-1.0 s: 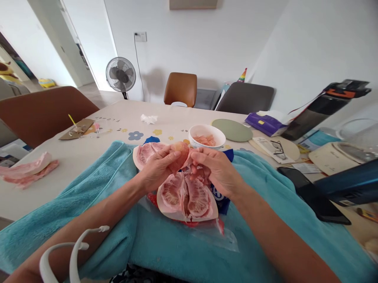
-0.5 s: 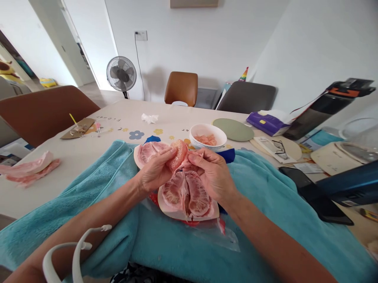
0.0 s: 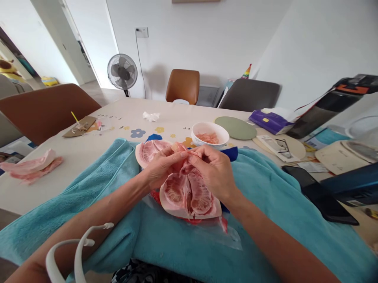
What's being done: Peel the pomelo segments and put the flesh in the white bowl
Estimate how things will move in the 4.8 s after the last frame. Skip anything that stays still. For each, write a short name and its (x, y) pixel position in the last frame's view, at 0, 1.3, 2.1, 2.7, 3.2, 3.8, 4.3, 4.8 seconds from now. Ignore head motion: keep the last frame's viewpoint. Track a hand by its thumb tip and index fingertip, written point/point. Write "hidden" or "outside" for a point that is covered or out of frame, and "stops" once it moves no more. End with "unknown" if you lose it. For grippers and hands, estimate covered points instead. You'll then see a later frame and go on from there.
pink pomelo segment: (179, 156) (176, 153) (175, 158) (171, 153) (175, 158) (182, 155) (185, 160) (188, 155)
left hand: (187, 151)/(186, 153) (185, 148)/(181, 153) (183, 147)/(183, 153) (174, 138)/(173, 147) (181, 149)/(179, 152) (192, 163)/(186, 160) (195, 167)/(194, 158) (194, 163)/(194, 150)
right hand: (187, 153)/(196, 164) (183, 162)/(183, 161) (181, 161)/(189, 163) (174, 165)/(184, 170) (181, 163)/(192, 175) (202, 144)/(202, 152) (191, 156)/(192, 157) (198, 147)/(195, 141)

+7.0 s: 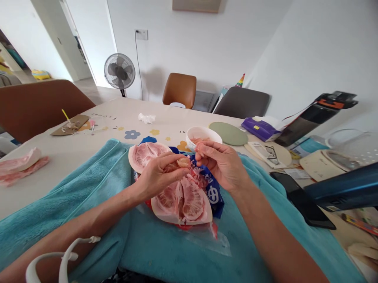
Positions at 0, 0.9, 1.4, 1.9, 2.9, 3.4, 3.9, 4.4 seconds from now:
pink pomelo segment: (183, 163) (191, 125) (206, 123) (208, 126) (208, 128) (213, 128) (218, 128) (217, 128)
left hand: (190, 170)/(191, 163) (207, 127)/(201, 125) (216, 126)/(214, 127) (217, 127)/(214, 128) (215, 128)/(216, 129) (224, 121)/(223, 129) (213, 116)/(212, 122) (211, 123)/(211, 115)
right hand: (199, 146)/(199, 147) (208, 127)/(206, 124) (215, 126)/(214, 124) (219, 119)/(218, 120) (215, 122)/(213, 122) (212, 127)/(212, 128) (217, 125)/(218, 127) (217, 126)/(218, 127)

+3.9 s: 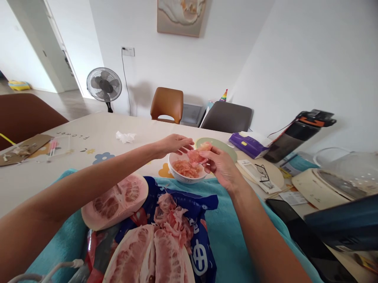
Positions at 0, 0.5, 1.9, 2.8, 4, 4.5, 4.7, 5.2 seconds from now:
pink pomelo segment: (200, 153) (198, 154) (184, 162) (171, 166) (203, 160) (171, 180) (173, 178) (163, 177)
left hand: (194, 139)/(195, 143) (192, 146)/(193, 135) (187, 172)/(184, 155) (187, 172)/(187, 159) (166, 156)/(173, 148) (184, 174)/(185, 174) (186, 174)/(189, 166) (179, 161)/(179, 165)
right hand: (198, 151)/(200, 152) (198, 151)/(200, 151) (184, 167)/(184, 153) (189, 161)/(185, 159) (203, 153)/(199, 155) (183, 158)/(179, 166) (189, 156)/(182, 153) (205, 144)/(205, 139)

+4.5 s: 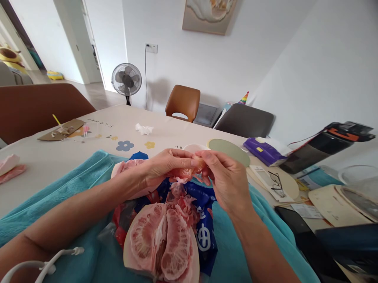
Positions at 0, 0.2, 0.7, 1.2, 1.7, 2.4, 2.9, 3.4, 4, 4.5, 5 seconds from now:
pink pomelo segment: (190, 167) (191, 166) (183, 164) (183, 163) (187, 166) (188, 164) (190, 163) (187, 165) (185, 164) (184, 167) (183, 170)
left hand: (203, 163)/(202, 165) (204, 163)/(206, 159) (199, 152)/(198, 156) (195, 154)/(195, 155) (199, 160)/(195, 161) (197, 155)/(194, 154) (200, 157)/(197, 156) (199, 158)/(192, 155) (193, 155)/(191, 155) (200, 156)/(197, 163) (194, 162)/(192, 165)
right hand: (204, 150)/(197, 157) (208, 149)/(201, 147) (223, 141)/(223, 138) (206, 146)/(203, 143) (195, 161)/(195, 157) (205, 154)/(207, 154) (201, 159)/(200, 152) (197, 161)/(200, 159) (204, 155)/(201, 153) (199, 158)/(200, 154) (198, 163)/(194, 162)

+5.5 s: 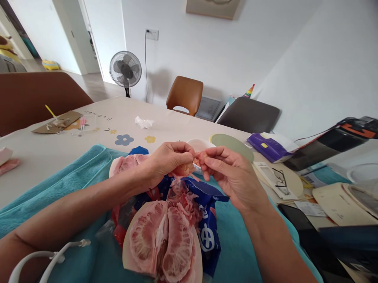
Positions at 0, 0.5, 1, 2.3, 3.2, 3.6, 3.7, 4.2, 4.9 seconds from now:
pink pomelo segment: (184, 167) (187, 164) (193, 169) (175, 179) (177, 231) (178, 244) (177, 243) (178, 231) (163, 214)
left hand: (196, 159)/(194, 159) (202, 160)/(201, 161) (200, 171)/(200, 170) (197, 171)/(193, 175) (202, 195)/(229, 206) (192, 224)/(209, 190) (188, 220)/(205, 186) (179, 206)/(197, 173) (181, 201)/(180, 198)
right hand: (204, 157)/(205, 155) (206, 156)/(206, 154) (206, 153)/(211, 153) (240, 135)/(218, 140) (221, 233)/(211, 224) (219, 249)/(209, 254) (215, 242)/(206, 244) (182, 218)/(184, 216) (184, 194)/(185, 206)

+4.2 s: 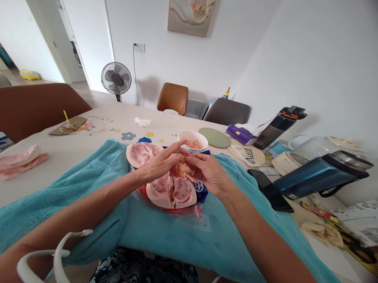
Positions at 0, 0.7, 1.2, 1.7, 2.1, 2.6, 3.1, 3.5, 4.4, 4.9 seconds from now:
pink pomelo segment: (182, 168) (173, 161) (173, 160) (171, 160) (172, 161) (170, 164) (170, 163) (171, 164) stops
left hand: (182, 155)/(190, 140) (183, 150)/(181, 153) (179, 150)/(179, 152) (178, 148)/(176, 151) (180, 150)/(176, 154) (179, 155)/(179, 155) (178, 153)/(179, 154) (180, 153)/(178, 155) (182, 154)/(183, 153) (183, 159)/(186, 158)
right hand: (184, 156)/(185, 161) (184, 147)/(185, 155) (184, 146)/(189, 157) (184, 153)/(181, 150) (182, 154)/(177, 151) (187, 155)/(185, 159) (189, 159)/(187, 166) (184, 156)/(180, 156) (185, 155)/(182, 159) (187, 159)/(185, 164)

